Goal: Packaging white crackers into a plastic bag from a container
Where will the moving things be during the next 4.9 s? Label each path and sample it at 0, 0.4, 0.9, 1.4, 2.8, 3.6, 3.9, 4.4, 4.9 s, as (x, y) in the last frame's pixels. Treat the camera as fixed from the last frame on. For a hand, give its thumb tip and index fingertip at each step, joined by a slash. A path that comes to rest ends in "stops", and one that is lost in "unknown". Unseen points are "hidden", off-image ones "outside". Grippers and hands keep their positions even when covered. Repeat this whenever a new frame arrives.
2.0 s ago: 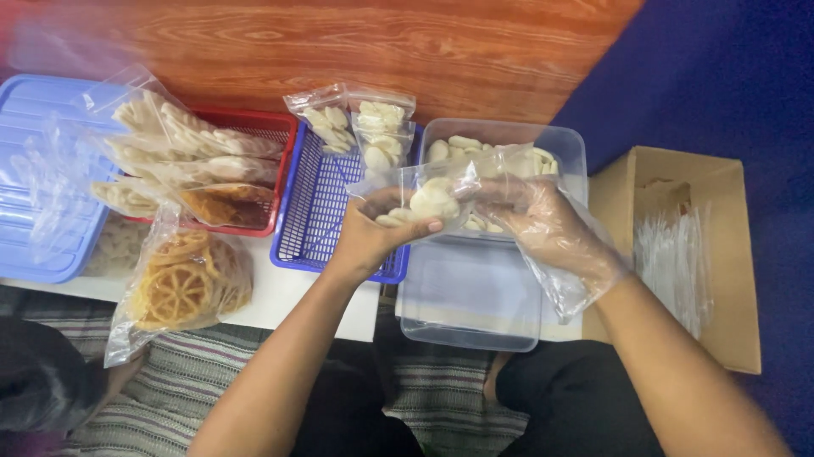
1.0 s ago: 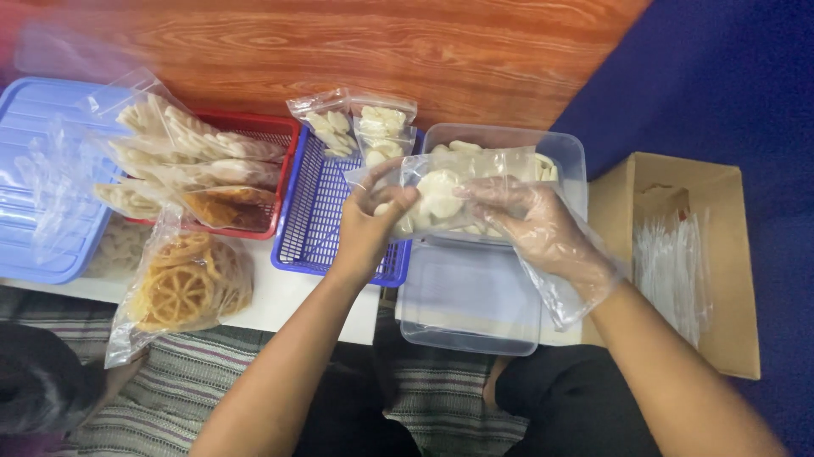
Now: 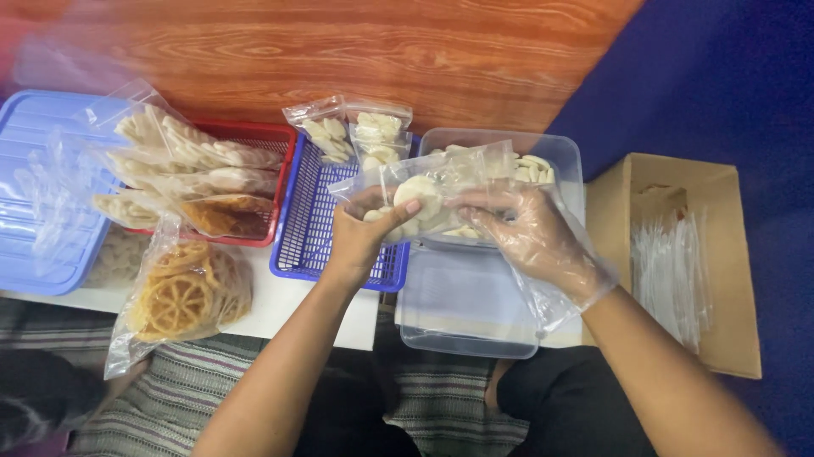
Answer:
clear zip bag of white crackers: (424, 193) (429, 208) (446, 208) (446, 224) (432, 212) (420, 201) (433, 209) (430, 205) (446, 219)
round white cracker: (417, 198) (413, 212) (432, 206) (452, 237) (437, 221) (431, 208) (441, 213) (437, 205) (458, 206)
left hand: (424, 205)/(410, 193) (437, 233)/(415, 203) (436, 216)/(360, 131) (450, 242)/(448, 221) (404, 178)/(425, 197) (395, 171)/(407, 187) (413, 178)/(431, 194) (394, 178)/(412, 198) (408, 178)/(434, 194)
right hand: (459, 212)/(445, 199) (452, 242)/(435, 213) (477, 203)/(461, 181) (464, 226)/(473, 180) (435, 233)/(431, 232) (435, 222)/(433, 223) (432, 237)/(432, 208) (429, 230)/(434, 195) (422, 244)/(426, 220)

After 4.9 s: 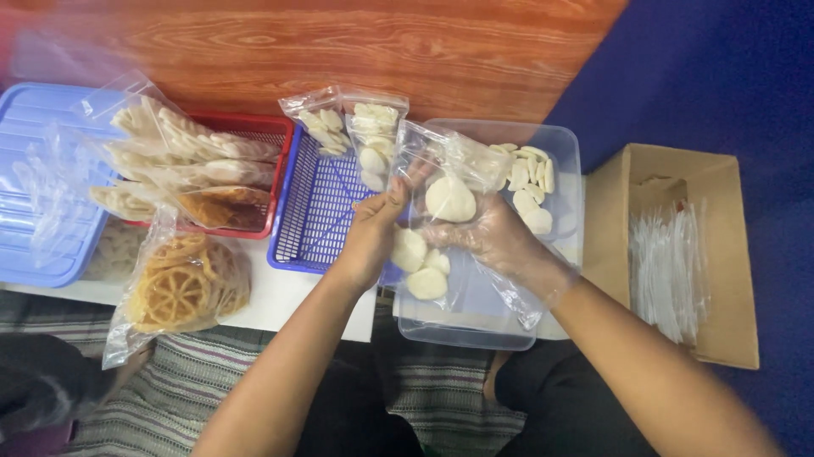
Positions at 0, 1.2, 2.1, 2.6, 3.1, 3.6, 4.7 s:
clear zip bag of white crackers: (439, 213) (438, 210) (428, 197) (452, 208) (444, 232) (452, 235) (445, 216)
round white cracker: (450, 199) (446, 219) (438, 212) (439, 233) (412, 268) hidden hidden
left hand: (399, 172)/(427, 188) (402, 179)/(431, 171) (387, 170)/(410, 155) (409, 184)/(452, 175) (392, 205)/(441, 198) (396, 202)/(450, 198) (393, 171)/(431, 173)
right hand: (414, 239)/(418, 214) (408, 255)/(412, 211) (401, 243)/(409, 208) (456, 228)/(455, 193) (427, 258)/(433, 233) (430, 265)/(437, 242) (430, 253)/(433, 220)

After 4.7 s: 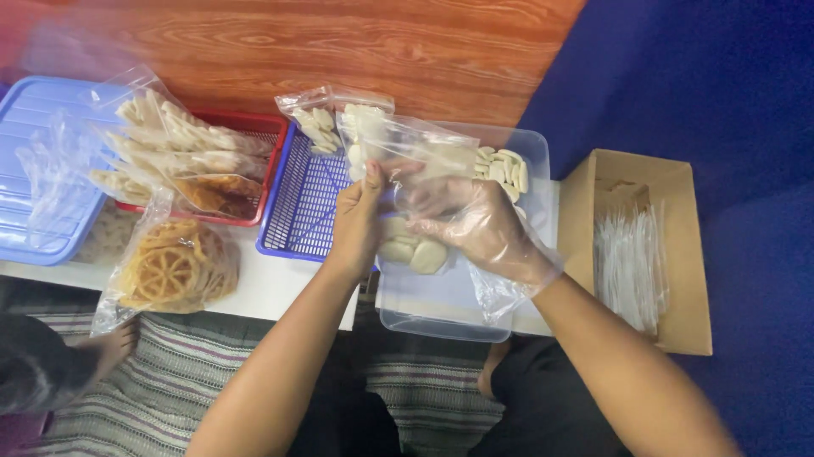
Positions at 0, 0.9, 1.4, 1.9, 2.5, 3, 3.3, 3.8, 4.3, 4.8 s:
clear zip bag of white crackers: (420, 197) (373, 185) (387, 195) (388, 191) (388, 188) (393, 198) (404, 199) (401, 201) (389, 204) (391, 204)
round white cracker: hidden hidden hidden hidden hidden hidden hidden (443, 199) (430, 174) hidden
left hand: (373, 153)/(409, 160) (404, 191)/(349, 121) (412, 221)/(380, 135) (413, 228)/(364, 129) (411, 230)/(382, 163) (405, 225)/(379, 170) (414, 230)/(392, 173) (413, 231)/(389, 173) (415, 231)/(390, 168) (437, 235)/(416, 169)
right hand: (405, 230)/(409, 200) (378, 224)/(379, 200) (369, 226)/(378, 198) (400, 182)/(397, 170) (388, 189)/(381, 176) (460, 209)/(463, 189) (440, 207)/(449, 179) (442, 195)/(448, 193) (437, 173)/(447, 162) (427, 207)/(417, 188)

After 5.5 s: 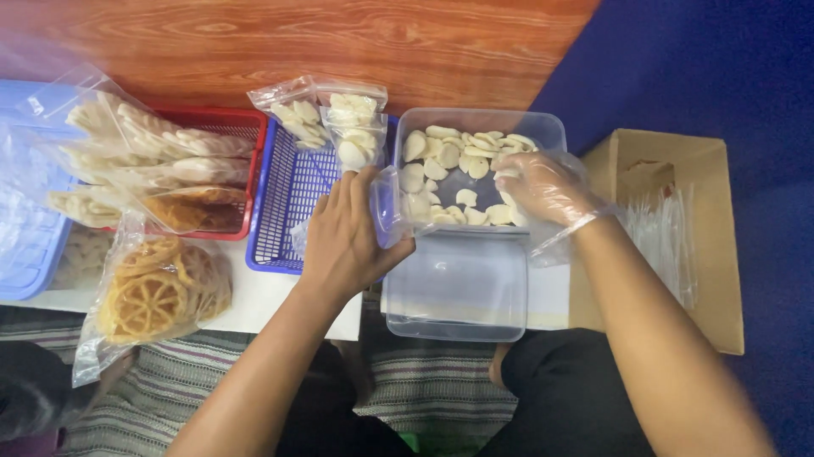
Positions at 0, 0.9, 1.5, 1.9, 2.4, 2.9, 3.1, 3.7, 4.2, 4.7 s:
oval white cracker: hidden hidden (482, 169) (466, 171) (452, 156) (412, 207) (408, 212) (397, 227) (389, 238) (374, 231)
left hand: (408, 238)/(375, 172) (412, 243)/(384, 180) (416, 244)/(384, 179) (412, 240)/(383, 177) (408, 240)/(376, 175) (421, 239)/(385, 166) (430, 251)/(403, 174) (417, 225)/(364, 146) (374, 212)/(375, 212) (361, 203)/(363, 200)
right hand: (496, 181)/(492, 168) (492, 181)/(506, 131) (495, 174)/(484, 160) (480, 169)/(473, 155) (463, 146)/(459, 130) (419, 201)/(417, 191) (422, 230)/(427, 225) (400, 216)/(396, 211) (426, 201)/(422, 201) (468, 136)/(452, 148)

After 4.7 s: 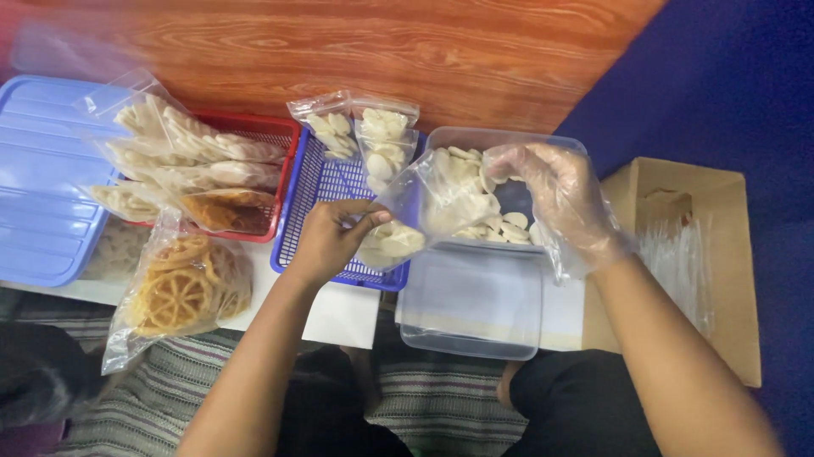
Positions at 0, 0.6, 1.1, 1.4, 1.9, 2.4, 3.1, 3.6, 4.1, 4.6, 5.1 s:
clear zip bag of white crackers: (417, 213) (420, 221) (416, 222) (418, 224) (421, 232) (419, 241) (422, 237) (416, 239) (413, 228) (408, 231) (403, 221)
oval white cracker: (399, 240) (402, 247) (402, 245) (404, 246) (412, 255) hidden hidden hidden hidden hidden hidden
small bunch of white crackers: hidden (486, 182) (494, 160) (485, 170) (443, 224) (420, 239) (413, 241) (404, 243) (405, 232) (403, 238) (398, 224)
left hand: (389, 213)/(391, 210) (396, 220)/(397, 215) (391, 214)/(393, 215) (392, 215)/(396, 222) (403, 220)/(403, 227) (398, 225)/(401, 234) (407, 227)/(403, 232) (403, 218)/(403, 220) (397, 207)/(400, 209) (398, 210)/(401, 211) (390, 198)/(394, 209)
right hand: (501, 155)/(483, 166) (473, 204)/(477, 192) (505, 158)/(500, 153) (497, 170)/(493, 164) (464, 225)/(458, 196) (446, 201)/(435, 178) (429, 225)/(420, 213) (446, 198)/(429, 225) (449, 209)/(442, 232) (436, 237)/(413, 223) (426, 230)/(426, 219)

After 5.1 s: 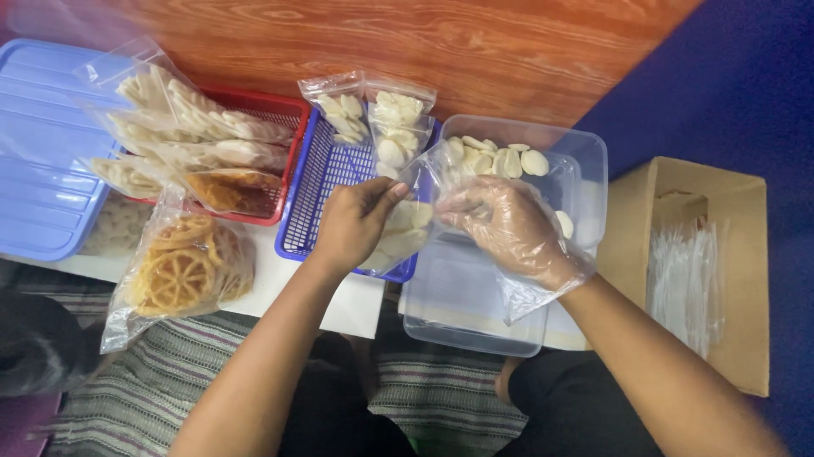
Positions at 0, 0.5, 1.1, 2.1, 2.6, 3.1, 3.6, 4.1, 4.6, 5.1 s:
clear zip bag of white crackers: (413, 213) (417, 217) (417, 219) (420, 221) (422, 221) (419, 220) (419, 223) (428, 232) (430, 232) (425, 242)
small bunch of white crackers: (408, 216) (404, 221) (400, 225) (395, 226) (396, 227) (396, 227) (396, 228) (412, 236) stops
small white cracker: hidden hidden hidden hidden (510, 206) (484, 182) (453, 209) (444, 242) (441, 245) hidden
left hand: (402, 188)/(405, 199) (409, 194)/(413, 202) (410, 198)/(414, 206) (403, 199)/(408, 211) (404, 198)/(408, 209) (404, 199)/(409, 208) (406, 201)/(409, 210) (425, 212)/(426, 221) stops
right hand: (437, 223)/(438, 211) (441, 229)/(421, 215) (454, 224)/(439, 211) (499, 218)/(489, 198) (504, 208)/(503, 206) (489, 181)/(477, 149) (463, 217)/(459, 191) (448, 240)/(445, 219) (475, 216)/(440, 219) (435, 250)/(431, 236)

